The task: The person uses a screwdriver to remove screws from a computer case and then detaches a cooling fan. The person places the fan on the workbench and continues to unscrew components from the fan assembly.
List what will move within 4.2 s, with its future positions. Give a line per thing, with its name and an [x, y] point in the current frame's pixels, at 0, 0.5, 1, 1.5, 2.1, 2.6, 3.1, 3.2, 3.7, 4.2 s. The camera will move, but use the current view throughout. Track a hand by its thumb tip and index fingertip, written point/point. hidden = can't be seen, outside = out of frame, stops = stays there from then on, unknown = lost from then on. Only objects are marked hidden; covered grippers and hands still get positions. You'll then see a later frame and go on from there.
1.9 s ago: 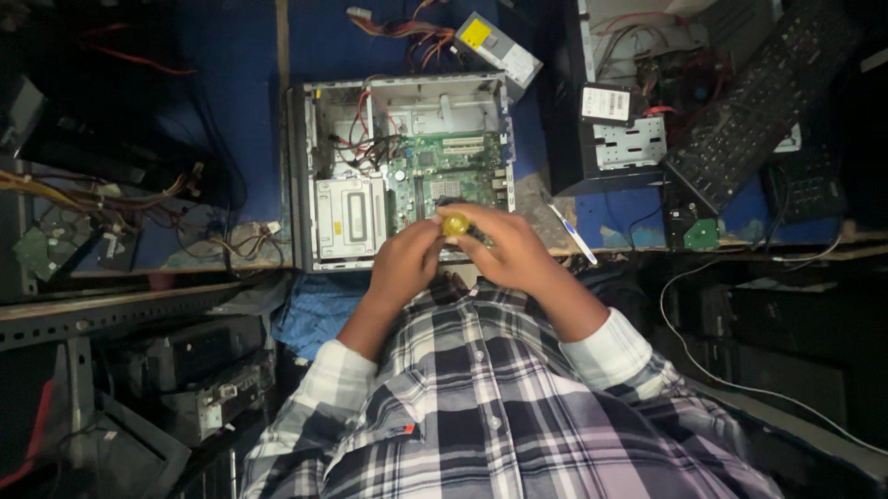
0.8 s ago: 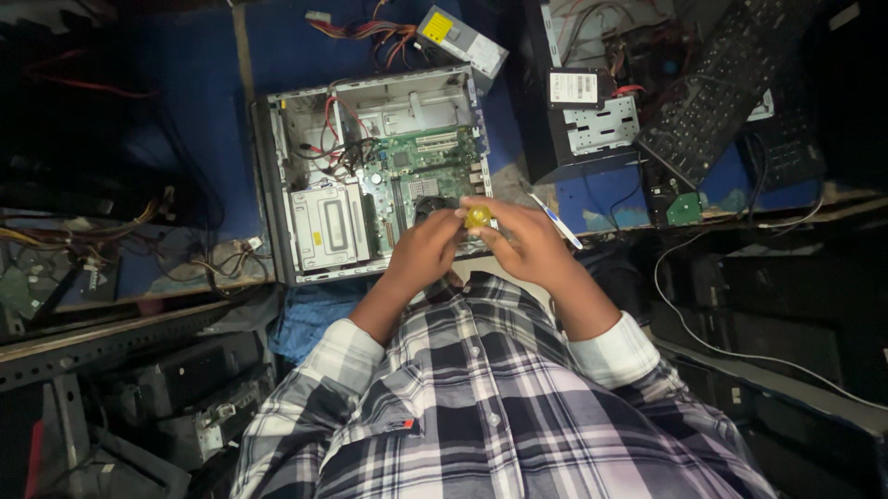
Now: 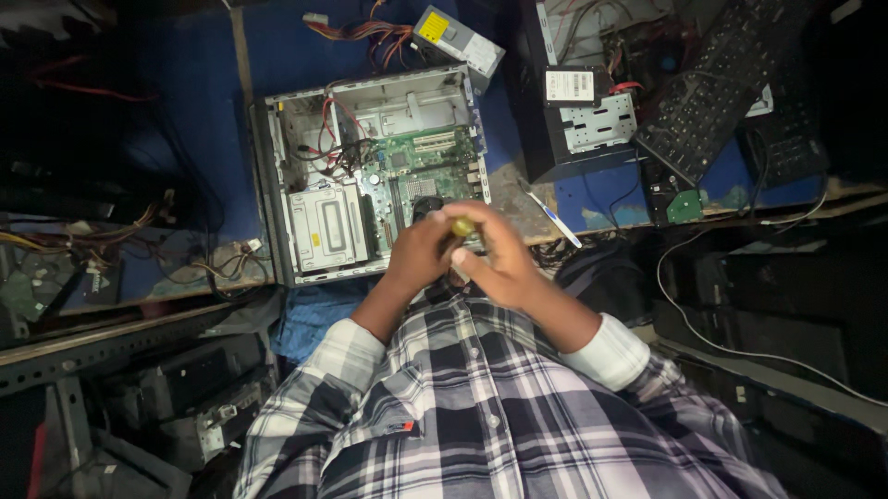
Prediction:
right hand: [458, 252]/[452, 209] [451, 230]/[476, 245] [438, 238]/[458, 224] [439, 207]/[470, 234] [452, 209]/[471, 244] [449, 237]/[457, 219] [438, 212]/[464, 239] [440, 211]/[443, 227] [446, 240]/[474, 247] [432, 262]/[448, 248]

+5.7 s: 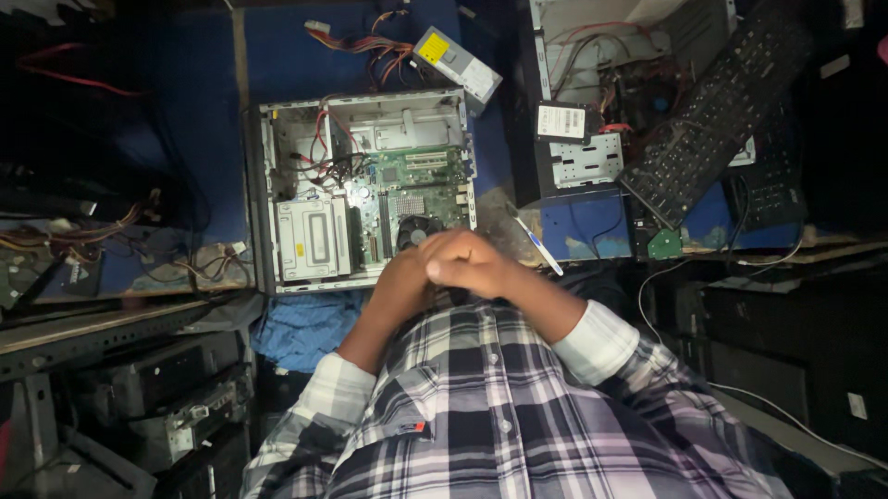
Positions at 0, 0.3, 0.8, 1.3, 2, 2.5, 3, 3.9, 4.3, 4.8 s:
yellow-handled screwdriver: hidden [432, 268] [447, 266] [431, 258] [435, 257] [433, 276] [452, 257] [407, 207] stops
left hand: [444, 282]/[446, 261] [436, 269]/[435, 256] [442, 275]/[441, 257] [437, 265]/[435, 249] [436, 270]/[432, 254] [441, 275]/[438, 265] [446, 275]/[446, 257] [401, 226]/[406, 210] stops
right hand: [431, 269]/[455, 278] [422, 286]/[427, 261] [417, 280]/[440, 269] [440, 272]/[423, 243] [430, 274]/[417, 231] [447, 279]/[414, 240] [450, 276]/[422, 231] [399, 222]/[373, 177] [406, 227]/[374, 180] [379, 232]/[370, 188]

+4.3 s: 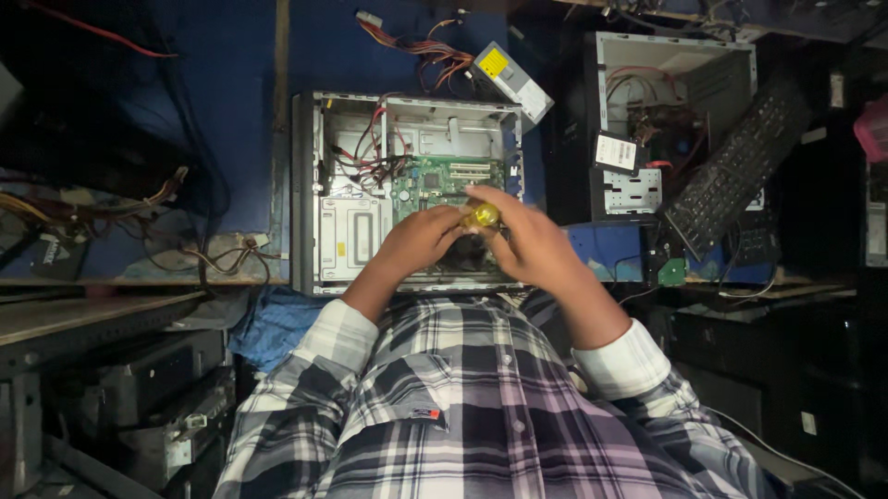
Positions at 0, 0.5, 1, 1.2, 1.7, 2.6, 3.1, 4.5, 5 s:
yellow-handled screwdriver: [483, 216] [482, 221] [473, 217] [469, 215] [460, 211] [483, 205] [469, 199] [468, 192] [455, 211]
left hand: [464, 231]/[466, 219] [461, 232]/[466, 220] [454, 232]/[458, 224] [457, 233]/[460, 222] [457, 222]/[459, 206] [466, 223]/[462, 207] [460, 218]/[469, 204] [455, 221]/[456, 210] [455, 219]/[462, 198]
right hand: [488, 236]/[473, 186] [466, 238]/[472, 193] [459, 205]/[480, 231] [458, 213]/[491, 235] [444, 222]/[451, 206] [461, 212]/[478, 187] [471, 218]/[466, 176] [443, 179]/[454, 190] [460, 154]/[476, 196]

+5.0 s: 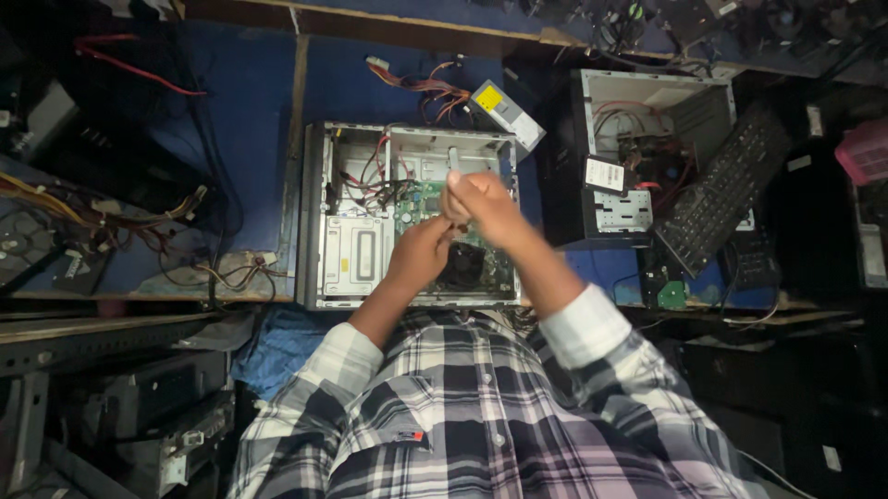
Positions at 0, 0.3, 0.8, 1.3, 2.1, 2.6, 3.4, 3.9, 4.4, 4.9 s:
yellow-handled screwdriver: [452, 226] [473, 220] [449, 230] [466, 220] [474, 214] [467, 208] [463, 217] [448, 234] [468, 212] [464, 207]
right hand: [455, 171]/[471, 211] [444, 229]/[470, 201] [454, 183]/[481, 215] [453, 200]/[455, 219] [451, 203]/[465, 225] [447, 215]/[466, 200] [440, 240]/[467, 206] [456, 197]/[477, 225] [456, 206]/[456, 210] [456, 203]/[452, 197]

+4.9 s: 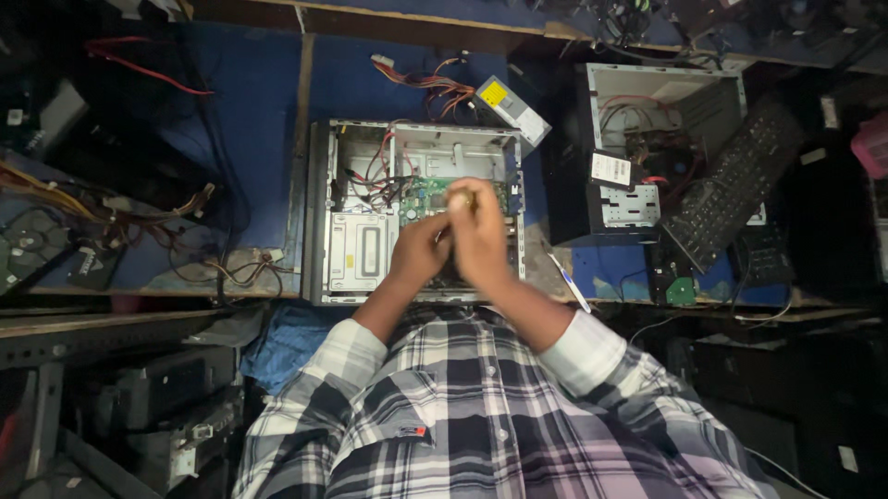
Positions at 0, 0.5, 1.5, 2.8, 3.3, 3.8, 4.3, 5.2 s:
yellow-handled screwdriver: [465, 205] [447, 228] [463, 208] [462, 218] [462, 219] [453, 223] [456, 228] [458, 218]
right hand: [456, 200]/[453, 195] [450, 215]/[468, 228] [452, 225]/[469, 200] [471, 222]/[473, 190] [458, 229]/[456, 193] [456, 235]/[448, 197] [452, 241]/[446, 205] [453, 227]/[455, 194]

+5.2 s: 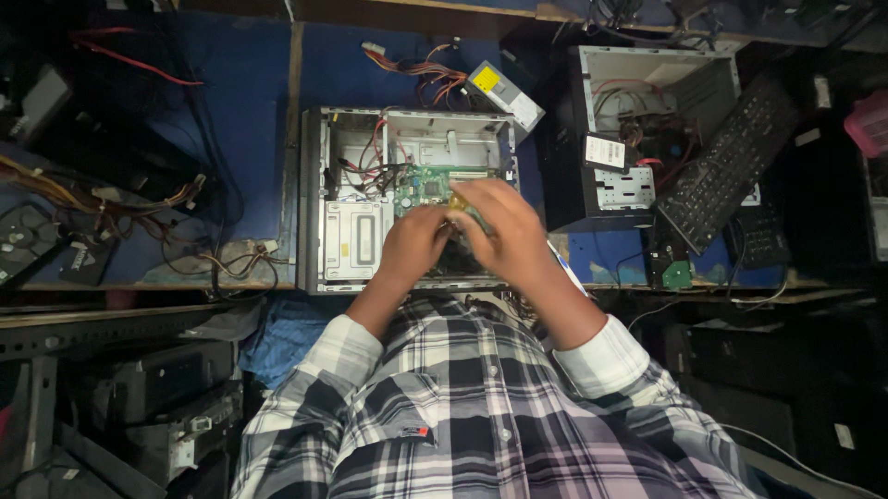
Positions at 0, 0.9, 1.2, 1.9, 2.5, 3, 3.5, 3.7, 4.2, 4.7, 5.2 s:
yellow-handled screwdriver: [457, 205] [461, 209] [454, 215] [454, 200] [459, 209] [450, 208] [440, 208] [434, 210] [336, 217] [338, 235] [330, 233]
left hand: [450, 229]/[451, 212] [452, 231]/[452, 210] [446, 232]/[448, 213] [449, 232]/[451, 215] [452, 232]/[457, 212] [447, 231]/[450, 210] [449, 228]/[455, 211] [447, 226]/[453, 210] [394, 217]/[391, 206] [388, 230]/[386, 220] [385, 233]/[383, 222]
right hand: [451, 215]/[453, 180] [452, 220]/[454, 183] [444, 239]/[456, 184] [456, 213]/[461, 175] [459, 220]/[457, 181] [464, 218]/[454, 179] [488, 225]/[482, 184] [466, 249]/[472, 200] [457, 279]/[462, 223] [457, 278]/[466, 220] [460, 269]/[477, 212]

